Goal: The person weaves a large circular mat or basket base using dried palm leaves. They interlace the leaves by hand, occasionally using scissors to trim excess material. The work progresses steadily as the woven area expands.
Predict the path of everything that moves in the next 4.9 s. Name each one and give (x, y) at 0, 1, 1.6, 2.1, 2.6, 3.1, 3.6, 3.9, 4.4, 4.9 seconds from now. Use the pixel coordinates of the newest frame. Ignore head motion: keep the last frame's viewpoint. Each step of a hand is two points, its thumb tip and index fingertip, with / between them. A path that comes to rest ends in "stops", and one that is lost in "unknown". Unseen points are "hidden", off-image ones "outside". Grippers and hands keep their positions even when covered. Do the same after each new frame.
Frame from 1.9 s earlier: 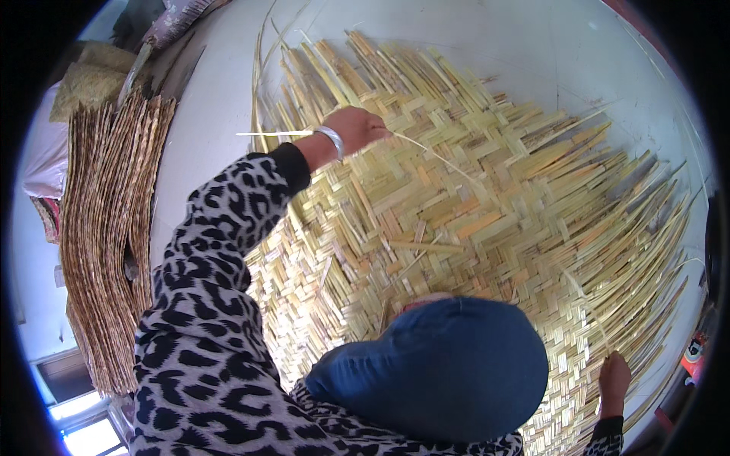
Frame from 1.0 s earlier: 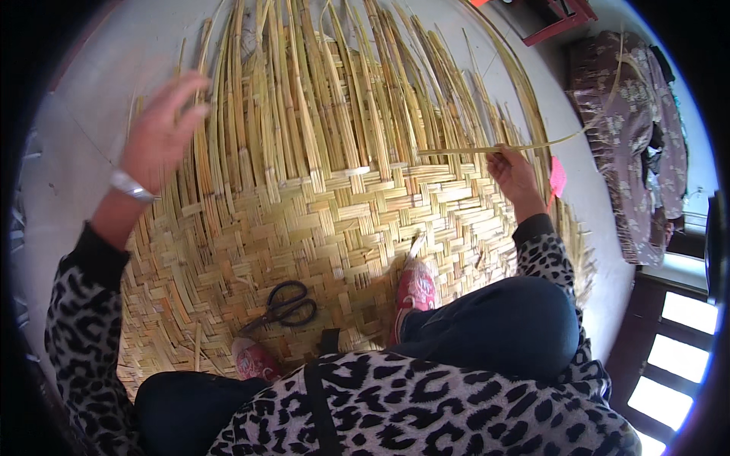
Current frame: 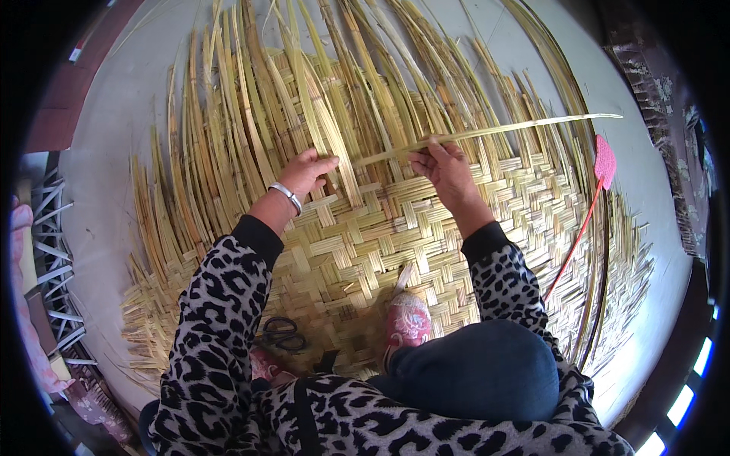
long pale dried leaf strip: (485, 131) (471, 171) (476, 163) (493, 134) (325, 81) (324, 87) (352, 79) (408, 136) (472, 154) (505, 163)
left hand: (335, 158)/(331, 160) (325, 201)/(322, 199) (333, 200)/(335, 194) (385, 183)/(370, 181) (363, 172)/(354, 185) (365, 174)/(355, 185) (367, 178)/(356, 185) (380, 183)/(372, 183) (382, 179)/(369, 181) (454, 176)/(451, 167)
right hand: (435, 138)/(425, 141) (408, 175)/(400, 177) (412, 173)/(404, 176) (481, 131)/(463, 140) (431, 121)/(438, 113) (412, 105)/(419, 102) (410, 75)/(403, 85) (431, 90)/(411, 99) (477, 147)/(469, 145) (525, 149)/(515, 149)

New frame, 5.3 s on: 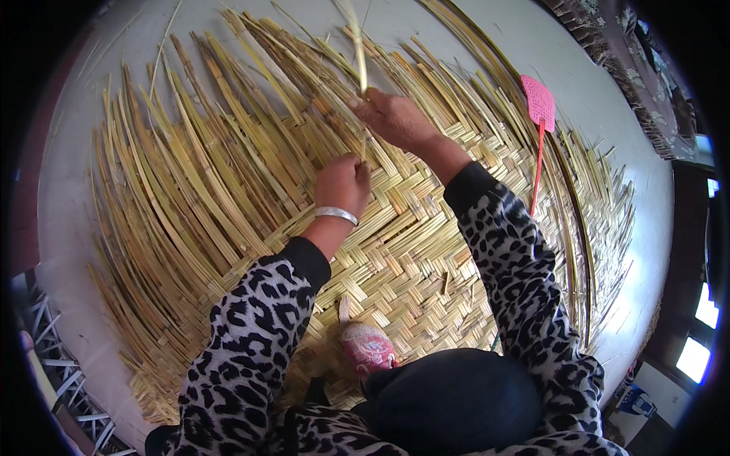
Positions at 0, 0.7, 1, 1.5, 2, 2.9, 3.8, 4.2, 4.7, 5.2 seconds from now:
long pale dried leaf strip: (364, 125) (306, 128) (333, 122) (411, 128) (438, 127) (366, 100) (365, 91) stops
left hand: (368, 163)/(358, 169) (353, 166)/(349, 177) (358, 168)/(351, 161) (355, 168)/(353, 162) (382, 162)/(377, 138) (396, 144)/(386, 154) stops
right hand: (355, 109)/(365, 103) (327, 118)/(335, 106) (343, 104)/(338, 103) (409, 123)/(404, 119) (452, 119)/(448, 115) (423, 106)/(424, 100) (428, 112)/(421, 104) (429, 111)/(423, 107) (400, 119)/(406, 109) (408, 125)/(413, 113)

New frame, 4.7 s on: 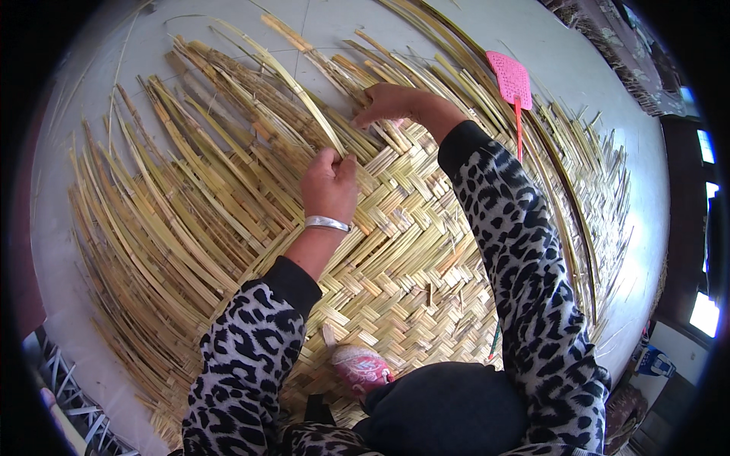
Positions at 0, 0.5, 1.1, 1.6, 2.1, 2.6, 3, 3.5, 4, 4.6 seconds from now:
long pale dried leaf strip: (310, 105) (310, 103) (360, 114) (417, 115) (423, 114) (422, 113) (401, 128) (416, 118) (413, 105) (399, 101)
left hand: (352, 155)/(342, 171) (351, 154)/(343, 166) (359, 158)/(356, 151) (358, 161)/(357, 154) (363, 175)/(361, 157) (363, 176)/(362, 160) (359, 178)/(362, 164) (411, 142)/(404, 116) (415, 117)/(406, 121) (407, 108)/(402, 113)
right hand: (355, 127)/(363, 114) (363, 134)/(370, 116) (375, 115)/(372, 110) (420, 114)/(417, 107) (455, 99)/(452, 97) (457, 101)/(455, 98) (471, 83)/(474, 84) (406, 67)/(406, 64) (408, 61)/(404, 69) (410, 59)/(401, 69)

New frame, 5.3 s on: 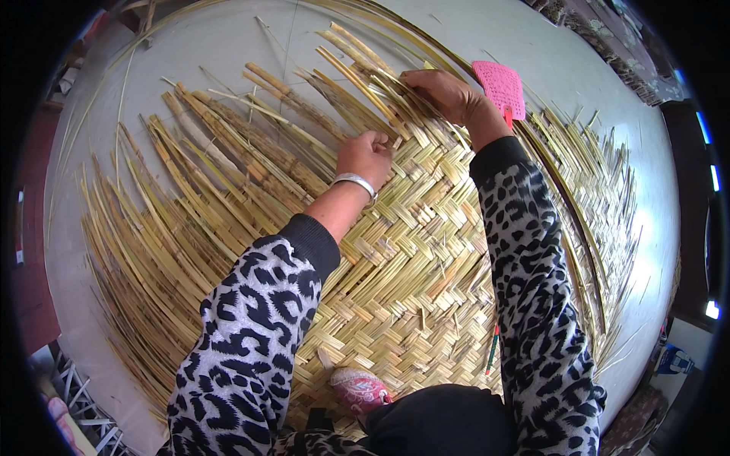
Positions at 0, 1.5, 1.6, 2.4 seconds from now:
long pale dried leaf strip: (390, 140) (368, 176) (368, 176) hidden
shorter thin leaf strip piece: hidden (441, 100) (440, 100) (415, 222)
left hand: (391, 147)/(386, 146) (328, 238)/(329, 236) (319, 256)/(320, 255) (286, 314)/(287, 309)
right hand: (404, 82)/(396, 93) (405, 85)/(406, 85) (409, 86)/(412, 83) (355, 373)/(358, 369)

